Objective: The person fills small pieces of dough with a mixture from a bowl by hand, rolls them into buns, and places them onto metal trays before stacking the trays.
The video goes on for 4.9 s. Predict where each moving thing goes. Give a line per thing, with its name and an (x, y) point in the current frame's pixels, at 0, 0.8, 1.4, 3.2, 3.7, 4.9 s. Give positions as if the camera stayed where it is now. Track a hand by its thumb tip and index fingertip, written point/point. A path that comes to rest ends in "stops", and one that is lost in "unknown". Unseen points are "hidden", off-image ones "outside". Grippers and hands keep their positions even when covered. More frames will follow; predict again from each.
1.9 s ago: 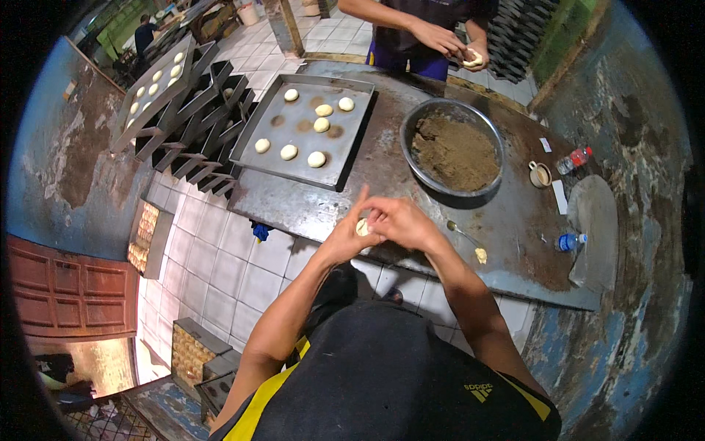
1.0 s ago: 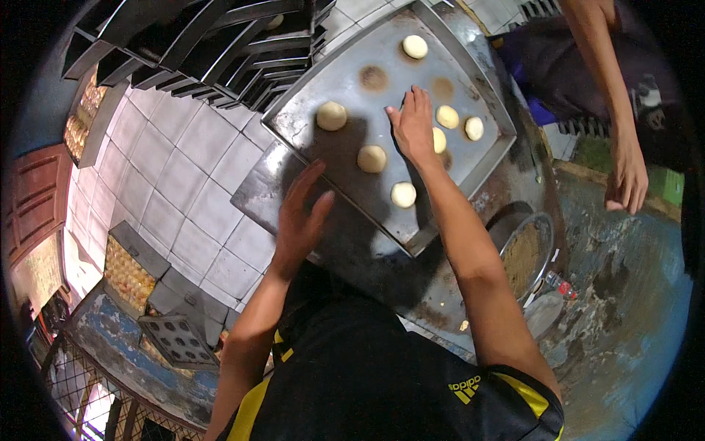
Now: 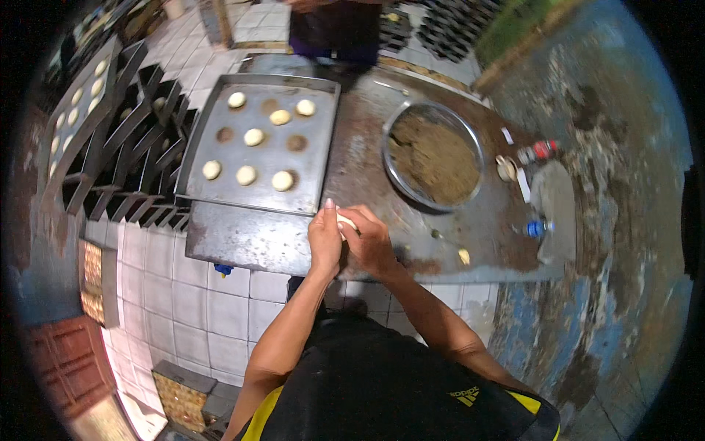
pale round dough bun: (346, 223) (388, 202) (398, 182) (328, 224) hidden (294, 139)
left hand: (330, 204)/(343, 212) (401, 219)/(394, 196) (408, 189)/(400, 176) (316, 199)/(326, 191) (218, 228)/(205, 210) (277, 246)/(273, 231)
right hand: (339, 226)/(344, 208) (427, 170)/(423, 163) (450, 170)/(446, 163) (326, 210)/(312, 210) (291, 143)/(299, 128) (419, 163)/(422, 153)

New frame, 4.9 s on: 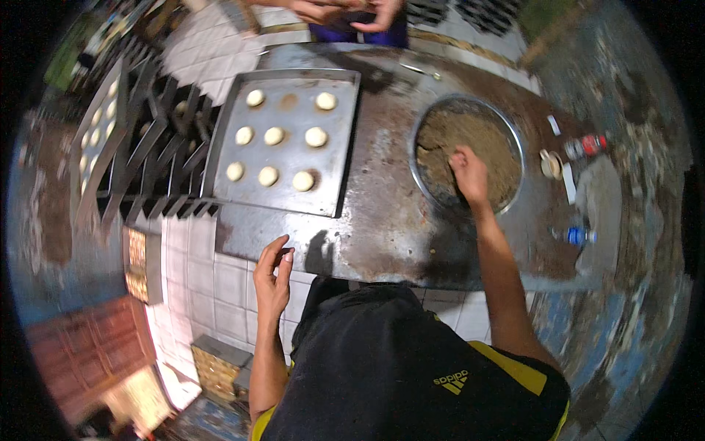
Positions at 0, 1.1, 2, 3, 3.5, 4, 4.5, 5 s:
pale round dough bun: (273, 136) (273, 136) (288, 131) (86, 141) (87, 129) stops
pale round dough bun: (316, 137) (316, 137) (328, 132) (107, 127) (97, 120) stops
square metal baking tray: (282, 141) (282, 141) (290, 136) (104, 145) (98, 138) (92, 130) stops
left hand: (289, 253)/(287, 238) (205, 208)/(202, 203) (225, 183)/(225, 174) (59, 217)/(60, 206) (68, 206)/(77, 191) (87, 198)/(91, 185) stops
right hand: (451, 160)/(456, 148) (345, 170)/(366, 157) (365, 196)/(370, 184) (127, 202)/(149, 140) (94, 172)/(115, 134) (85, 121)/(94, 112) (104, 86)/(116, 72) (114, 78)/(140, 57)

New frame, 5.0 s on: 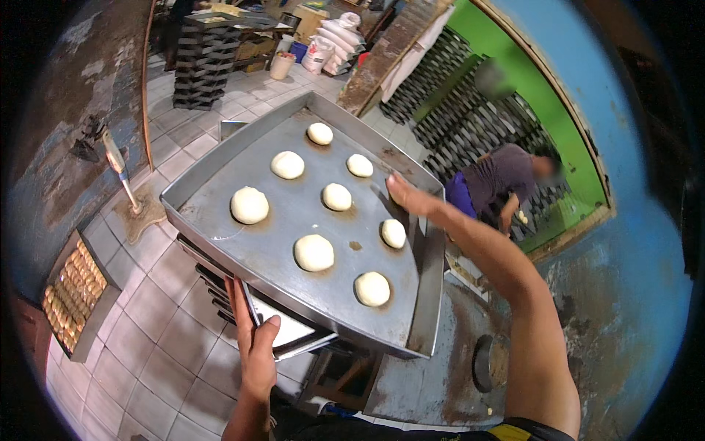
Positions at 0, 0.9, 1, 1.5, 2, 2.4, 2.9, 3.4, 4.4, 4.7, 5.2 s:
pale round dough bun: hidden (529, 328) (529, 328) (529, 328) (506, 335) (550, 349) (541, 398) (507, 390) (521, 362) (524, 366) (509, 378)
left hand: (261, 321)/(225, 277) (396, 419)/(390, 405) (419, 427)/(417, 415) (458, 424)/(463, 413) (491, 366)/(495, 352) (500, 349)/(496, 337) (511, 386)/(507, 394) (478, 397)/(478, 387) (491, 371)/(490, 363) (492, 367)/(493, 359) (483, 382)/(484, 373)
right hand: (372, 170)/(376, 170) outside outside outside (490, 324)/(488, 321) (524, 343)/(532, 332) (511, 398)/(509, 393) (495, 381)/(494, 379) (497, 352)/(492, 349) (499, 371)/(501, 360) (496, 351)/(495, 348)

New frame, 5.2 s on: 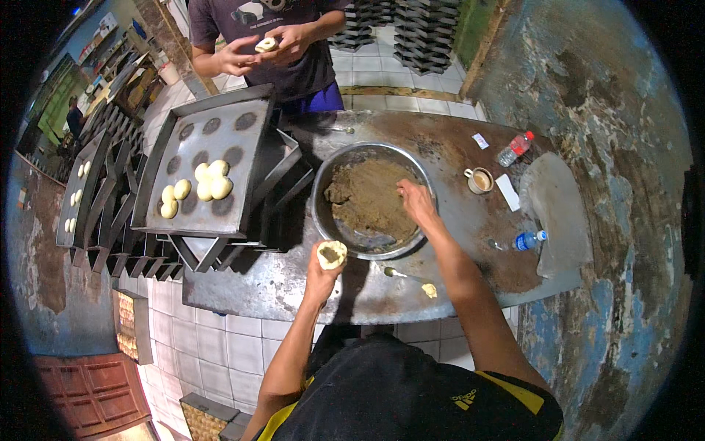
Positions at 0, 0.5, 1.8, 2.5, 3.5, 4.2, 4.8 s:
pale round dough bun: (332, 255) (354, 217) (357, 324) (248, 296) (185, 164) (171, 165) (171, 165)
pale round dough bun: (182, 189) (182, 189) (182, 189) (182, 189) (182, 189) (208, 215) (348, 302)
left hand: (344, 262)/(333, 244) (361, 229)/(355, 210) (374, 322)/(375, 302) (240, 279)/(266, 262) (155, 260)/(147, 247) (202, 215)/(215, 205) (334, 291)/(339, 284)
right hand: (404, 191)/(401, 185) (369, 227)/(365, 212) (388, 322)/(395, 290) (257, 282)/(251, 276) (169, 156)/(179, 148) (212, 225)/(212, 208) (350, 304)/(353, 289)

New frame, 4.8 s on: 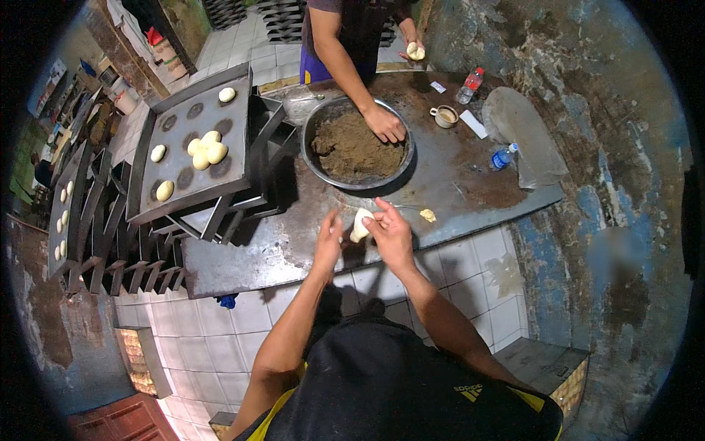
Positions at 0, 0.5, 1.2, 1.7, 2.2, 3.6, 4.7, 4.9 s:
pale round dough bun: (360, 224) (328, 194) (340, 162) (319, 186) (342, 170) (345, 240) (149, 222) (156, 182)
left hand: (342, 225)/(344, 220) (343, 200)/(330, 179) (345, 167)/(337, 150) (332, 194)/(322, 175) (354, 179)/(346, 162) (356, 236)/(344, 207) (140, 212)/(141, 198) (135, 229)/(122, 226)
right hand: (362, 225)/(361, 213) (379, 164)/(381, 162) (356, 162)/(352, 143) (369, 150)/(371, 146) (349, 173)/(346, 154) (352, 234)/(338, 206) (139, 201)/(147, 215) (153, 188)/(157, 176)

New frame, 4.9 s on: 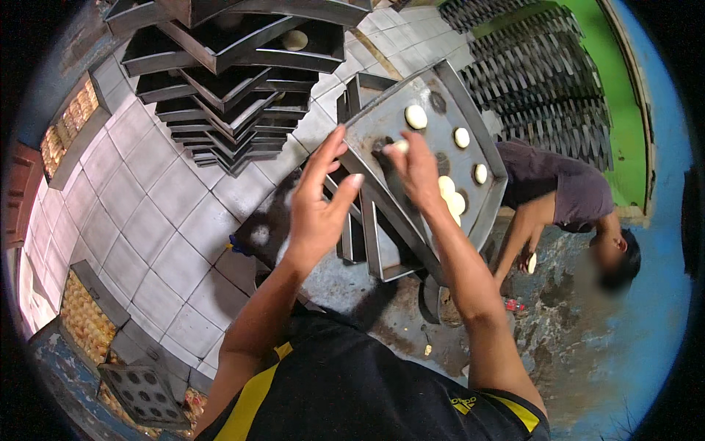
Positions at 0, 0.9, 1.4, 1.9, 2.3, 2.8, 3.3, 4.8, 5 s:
pale round dough bun: (456, 202) (456, 202) (467, 292) (435, 350) (415, 305) (422, 284) (440, 290) (426, 353) (425, 349)
left hand: (357, 181)/(335, 130) (423, 231)/(436, 207) (475, 297)/(475, 283) (455, 344)/(450, 341) (419, 320)/(426, 305) (432, 297)/(432, 283) (447, 300)/(452, 287) (446, 366)/(447, 341) (443, 351)/(438, 335)
right hand: (391, 148)/(400, 139) (453, 167)/(448, 165) (477, 310)/(484, 303) (447, 361)/(451, 350) (452, 309)/(452, 305) (452, 291)/(454, 287) (455, 305)/(459, 291) (446, 364)/(457, 349) (456, 363)/(466, 348)

